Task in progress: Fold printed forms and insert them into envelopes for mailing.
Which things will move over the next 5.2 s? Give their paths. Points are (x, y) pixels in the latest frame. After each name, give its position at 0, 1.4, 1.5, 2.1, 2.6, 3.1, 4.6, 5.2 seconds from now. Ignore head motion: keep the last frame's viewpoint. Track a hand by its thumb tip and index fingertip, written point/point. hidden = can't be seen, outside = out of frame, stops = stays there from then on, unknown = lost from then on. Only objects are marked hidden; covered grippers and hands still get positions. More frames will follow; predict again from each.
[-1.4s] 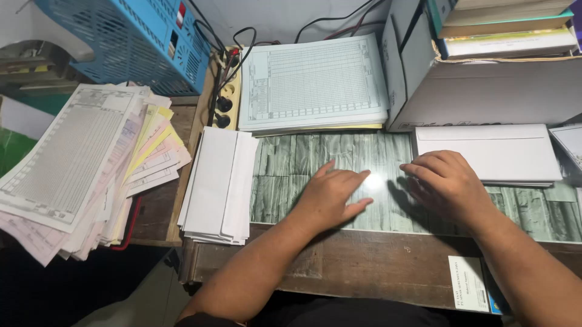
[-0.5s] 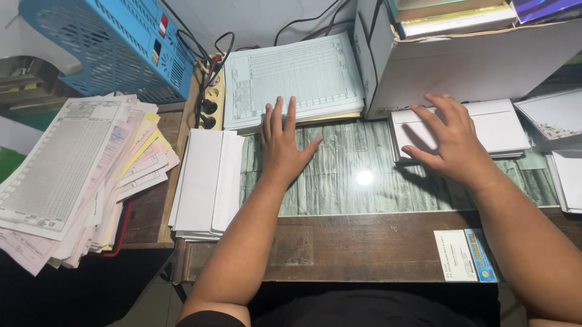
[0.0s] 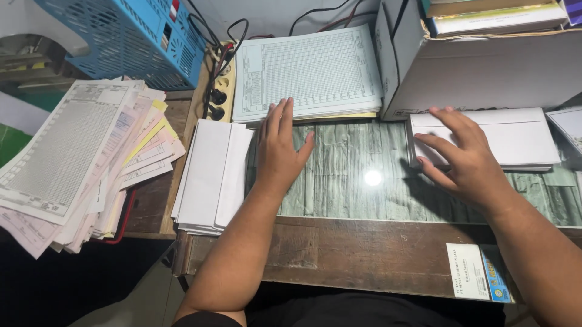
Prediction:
thick stack of white envelopes: (213, 176) (233, 192) (234, 193) (309, 207) (337, 216) (340, 217) (350, 186) (355, 173)
left hand: (311, 133)/(291, 101) (259, 184)/(203, 146) (263, 186)/(208, 146) (328, 246)/(326, 169) (340, 239)/(328, 173) (342, 242)/(328, 188) (333, 210)/(343, 171) (309, 165)/(302, 144)
right hand: (421, 159)/(420, 138) (418, 166)/(413, 141) (417, 167)/(412, 140) (410, 173)/(404, 147) (378, 222)/(375, 174) (378, 217)/(377, 167) (395, 197)/(404, 149) (402, 186)/(410, 154)

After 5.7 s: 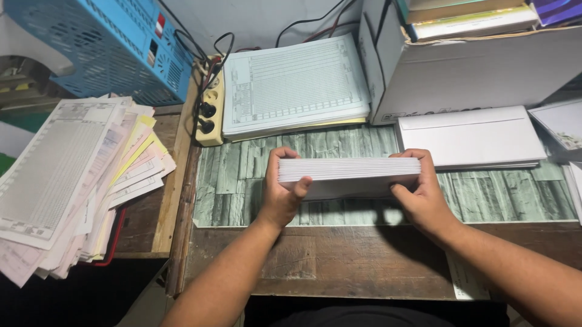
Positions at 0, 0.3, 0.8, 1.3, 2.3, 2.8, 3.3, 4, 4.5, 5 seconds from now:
thick stack of white envelopes: (349, 176) (351, 183) (360, 172) (334, 135) (331, 193) (335, 186) (345, 166) stops
left hand: (311, 178)/(294, 156) (310, 184)/(297, 155) (278, 212)/(284, 127) (245, 155)/(292, 136) (312, 210)/(332, 179) (323, 201)/(338, 173) (308, 171)/(289, 136) (303, 186)/(298, 149) (305, 185)/(316, 159) (304, 184)/(312, 159)
right hand: (396, 188)/(405, 160) (397, 180)/(409, 141) (409, 172)/(398, 143) (379, 168)/(381, 137) (436, 175)/(413, 131) (383, 202)/(377, 154) (396, 172)/(404, 145) (394, 182)/(402, 139) (380, 192)/(380, 166) (382, 171)/(385, 167)

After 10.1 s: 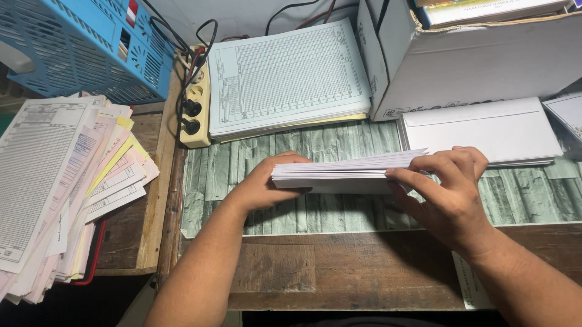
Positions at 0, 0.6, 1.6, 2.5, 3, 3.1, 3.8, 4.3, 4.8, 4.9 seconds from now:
thick stack of white envelopes: (348, 174) (348, 173) (347, 174) (348, 178) (353, 177) (352, 179) (350, 193) stops
thin bunch of white envelopes: hidden hidden hidden (354, 160) (349, 144) (345, 142) (277, 130) (204, 206) (216, 215) (215, 215)
left hand: (301, 192)/(314, 166) (302, 192)/(315, 167) (299, 192)/(314, 166) (304, 195)/(315, 171) (294, 224)/(307, 143) (280, 218)/(299, 141) (224, 134)/(229, 124) (165, 246)/(145, 233) (247, 218)/(192, 180) (246, 213)/(192, 177)
right hand: (388, 183)/(393, 173) (391, 182)/(393, 175) (390, 183)/(394, 172) (392, 187)/(393, 169) (399, 188)/(399, 142) (400, 195)/(394, 145) (401, 195)/(391, 179) (391, 194)/(392, 182) stops

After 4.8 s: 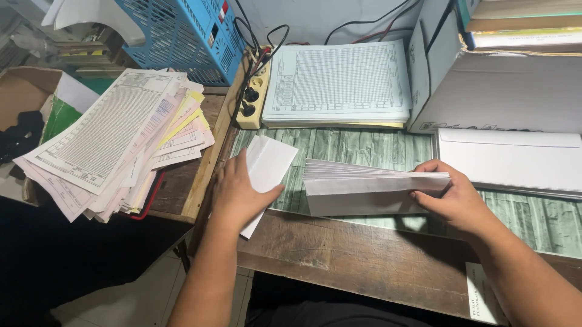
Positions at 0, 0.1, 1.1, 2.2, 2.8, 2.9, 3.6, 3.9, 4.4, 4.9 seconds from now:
thick stack of white envelopes: (375, 189) (373, 189) (394, 160) (379, 168) (381, 165) (381, 165) (386, 178) (398, 188) (395, 157) (394, 167)
thin bunch of white envelopes: (255, 183) (253, 185) (242, 181) stops
left hand: (282, 188)/(243, 148) (282, 185)/(243, 147) (347, 153)/(331, 107) (344, 164)/(334, 135) (341, 165)/(332, 137) (342, 169)/(333, 136) (349, 185)/(345, 166) (357, 197)/(361, 181) (343, 174)/(344, 178) (345, 177)/(346, 155)
right hand: (413, 193)/(417, 181) (411, 195)/(413, 179) (434, 179)/(445, 160) (432, 175)/(444, 149) (426, 174)/(444, 147) (424, 176)/(443, 149) (419, 187)/(410, 170) (392, 231)/(376, 169) (468, 181)/(556, 126) (459, 193)/(456, 162)

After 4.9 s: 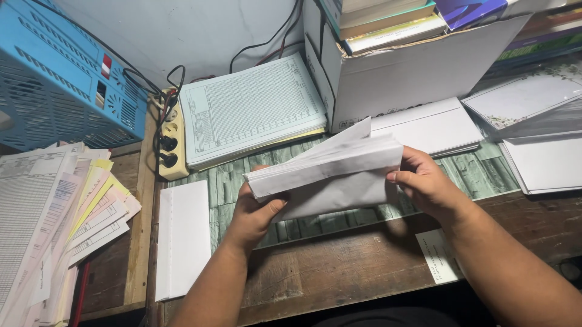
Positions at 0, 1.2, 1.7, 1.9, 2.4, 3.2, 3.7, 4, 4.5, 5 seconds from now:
thick stack of white envelopes: (326, 174) (323, 190) (323, 189) (323, 186) (321, 190) (335, 166) (324, 172) (324, 170) (322, 177) (334, 160)
left hand: (284, 201)/(278, 178) (287, 205)/(281, 191) (283, 209)/(280, 190) (280, 209)/(277, 188) (288, 212)/(271, 163) (294, 194)/(280, 175) (296, 193)/(276, 169) (284, 197)/(275, 177) (283, 201)/(277, 184) (294, 203)/(288, 190)
right hand: (387, 179)/(376, 152) (361, 193)/(369, 129) (360, 195)/(357, 156) (361, 187)/(364, 158) (365, 188)/(363, 162) (376, 168)/(382, 147) (365, 188)/(371, 159) (365, 191)/(368, 163) (369, 192)/(363, 166) (389, 157)/(385, 139)

